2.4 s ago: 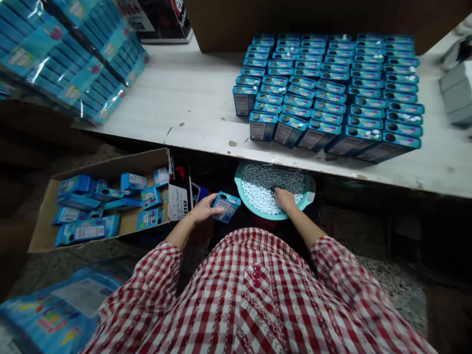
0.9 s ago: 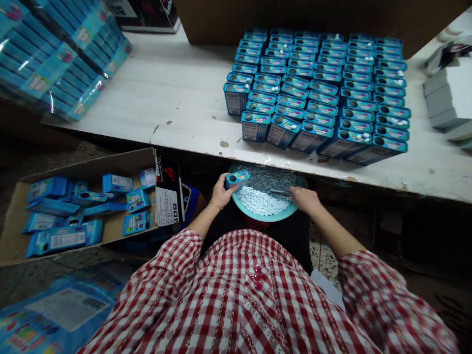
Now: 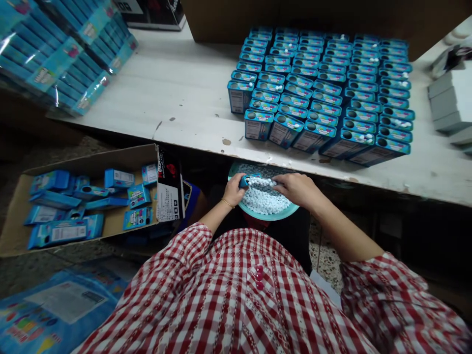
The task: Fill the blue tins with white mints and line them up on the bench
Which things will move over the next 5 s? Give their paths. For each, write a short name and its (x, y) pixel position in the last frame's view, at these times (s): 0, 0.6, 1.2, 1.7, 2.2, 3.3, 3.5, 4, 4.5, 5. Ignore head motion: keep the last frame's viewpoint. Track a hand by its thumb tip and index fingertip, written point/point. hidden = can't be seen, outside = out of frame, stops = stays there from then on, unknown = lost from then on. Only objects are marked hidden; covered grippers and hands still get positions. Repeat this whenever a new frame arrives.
blue mint tin: (246, 183) (245, 179) (237, 177) (248, 181) (247, 181) (246, 181) (246, 182) (243, 182) (224, 156) (238, 107)
narrow metal scoop: (264, 183) (279, 193) (271, 184) (263, 181) (272, 184) (261, 182) (260, 182) (271, 181) (278, 172) (279, 191)
left hand: (246, 187)/(248, 176) (243, 186)/(241, 175) (237, 184)/(233, 174) (245, 188)/(248, 177) (245, 187)/(244, 176) (244, 188)/(244, 177) (244, 188)/(245, 178) (243, 189)/(238, 178) (228, 163)/(219, 151) (226, 117)/(218, 99)
right hand: (275, 187)/(273, 182) (285, 196)/(285, 192) (277, 191)/(274, 185) (270, 186)/(271, 181) (286, 190)/(285, 184) (272, 188)/(269, 182) (267, 186)/(269, 183) (282, 186)/(280, 180) (294, 184)/(289, 173) (290, 203)/(287, 196)

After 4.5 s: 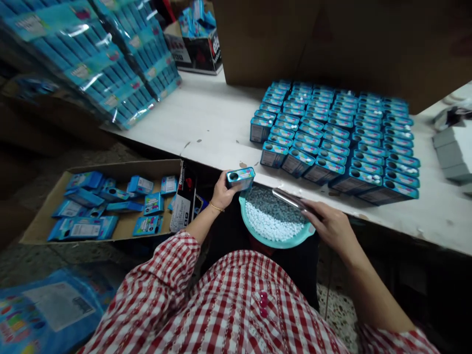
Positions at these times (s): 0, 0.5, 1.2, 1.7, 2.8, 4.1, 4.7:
blue mint tin: (240, 178) (257, 137) stops
blue mint tin: hidden (174, 201) (164, 201) (132, 190) (220, 252) (247, 199) (261, 204)
narrow metal scoop: (288, 199) (288, 218) (274, 218) (277, 217) (311, 211) (276, 207) (275, 206)
left hand: (242, 185)/(236, 173) (245, 144)/(240, 129) (179, 190)/(170, 186) (158, 189)/(150, 182) (210, 265)/(225, 244) (243, 206)/(238, 196) (259, 210)/(260, 199)
right hand: (303, 212)/(299, 202) (298, 231)/(295, 223) (281, 230)/(283, 225) (281, 226)/(284, 221) (322, 222)/(320, 216) (284, 217)/(281, 209) (283, 209)/(282, 205)

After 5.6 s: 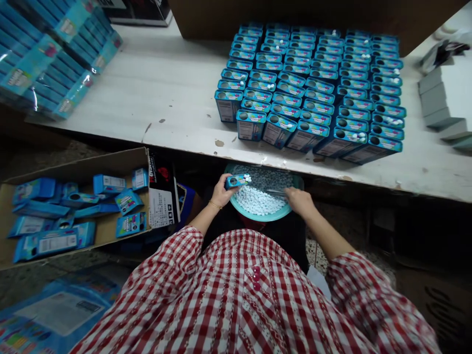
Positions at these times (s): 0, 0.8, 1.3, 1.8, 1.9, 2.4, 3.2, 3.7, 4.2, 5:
narrow metal scoop: (276, 192) (260, 182) (261, 180) (261, 189) (261, 192) (261, 181) (262, 184) (262, 185) (257, 181) (271, 175)
right hand: (283, 197)/(281, 193) (274, 188)/(269, 181) (271, 185)/(270, 181) (262, 193)/(260, 189) (263, 194)/(261, 189) (272, 187)/(268, 181) unknown

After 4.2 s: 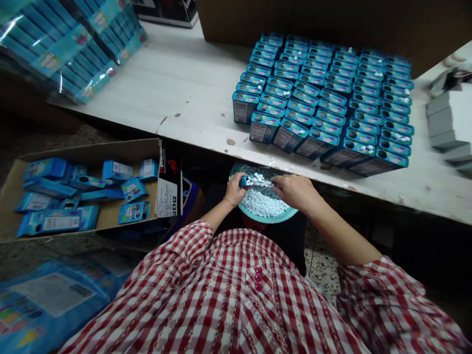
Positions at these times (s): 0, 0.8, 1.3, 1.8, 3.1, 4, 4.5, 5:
blue mint tin: (248, 181) (249, 180) (250, 182) (247, 182) (240, 116) stops
blue mint tin: (149, 168) (149, 168) (149, 168) (149, 168) (149, 168) (146, 166) (198, 213) (215, 229)
narrow metal scoop: (263, 182) (279, 177) (271, 182) (286, 192) (272, 200) (271, 202) (263, 198) (276, 197)
left hand: (249, 186)/(248, 177) (252, 187)/(246, 176) (254, 188)/(249, 177) (241, 186)/(242, 176) (196, 132)/(181, 115) (158, 171)/(146, 163) (194, 206)/(195, 196) (208, 245)/(221, 217)
right hand: (273, 187)/(272, 183) (292, 187)/(290, 179) (281, 191)/(279, 184) (298, 200)/(296, 193) (281, 207)/(279, 203) (278, 210)/(278, 208) (271, 205)/(268, 201) (286, 204)/(283, 200)

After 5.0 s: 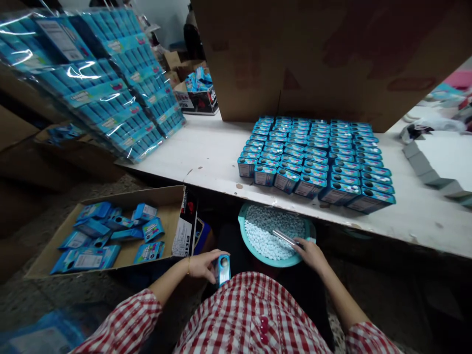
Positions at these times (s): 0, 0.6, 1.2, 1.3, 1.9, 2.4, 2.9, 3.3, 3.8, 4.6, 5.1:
blue mint tin: (223, 269) (230, 230) (256, 222) (257, 222) (260, 222) (241, 219) (251, 219) (258, 223) (254, 220) (255, 220) (258, 222)
narrow metal scoop: (285, 238) (271, 232) (278, 223) (274, 224) (277, 222) (274, 233) (277, 222) (271, 223) (288, 235) (275, 222) (269, 221)
left hand: (216, 288)/(230, 258) (231, 233)/(225, 225) (257, 229)/(255, 217) (259, 229)/(260, 218) (258, 229)/(258, 217) (244, 224)/(236, 214) (251, 226)/(247, 215) (256, 229)/(257, 218) (252, 227)/(250, 216) (254, 227)/(252, 216) (257, 228)/(258, 218)
right hand: (294, 245)/(292, 241) (271, 235)/(270, 232) (288, 230)/(284, 223) (286, 231)/(283, 224) (285, 226)/(286, 225) (272, 235)/(272, 233) (284, 230)/(282, 224) (275, 225)/(278, 223) (295, 239)/(295, 236) (284, 229)/(282, 224) (276, 225)/(279, 224)

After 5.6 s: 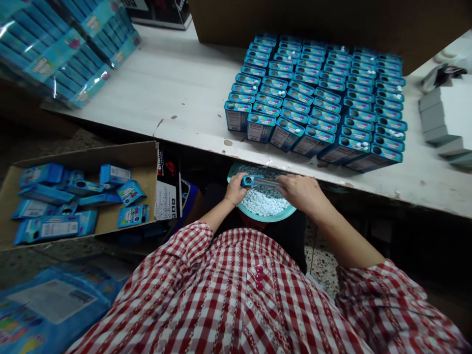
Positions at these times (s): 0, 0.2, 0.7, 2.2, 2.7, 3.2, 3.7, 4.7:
blue mint tin: (251, 181) (246, 181) (234, 177) (237, 181) (244, 182) (244, 183) (238, 181) (225, 125)
narrow metal scoop: (268, 182) (279, 194) (260, 188) (263, 193) (264, 183) (261, 182) (277, 182) (270, 203)
left hand: (249, 187)/(248, 176) (244, 187)/(242, 176) (236, 184)/(229, 175) (238, 187)/(233, 177) (244, 188)/(243, 177) (244, 188)/(245, 179) (230, 186)/(236, 178) (234, 135)/(228, 114)
right hand: (280, 188)/(279, 184) (287, 196)/(286, 193) (269, 195)/(267, 190) (264, 196)/(263, 193) (276, 190)/(272, 186) (271, 185)/(272, 184) (289, 190)/(287, 184) (280, 208)/(275, 204)

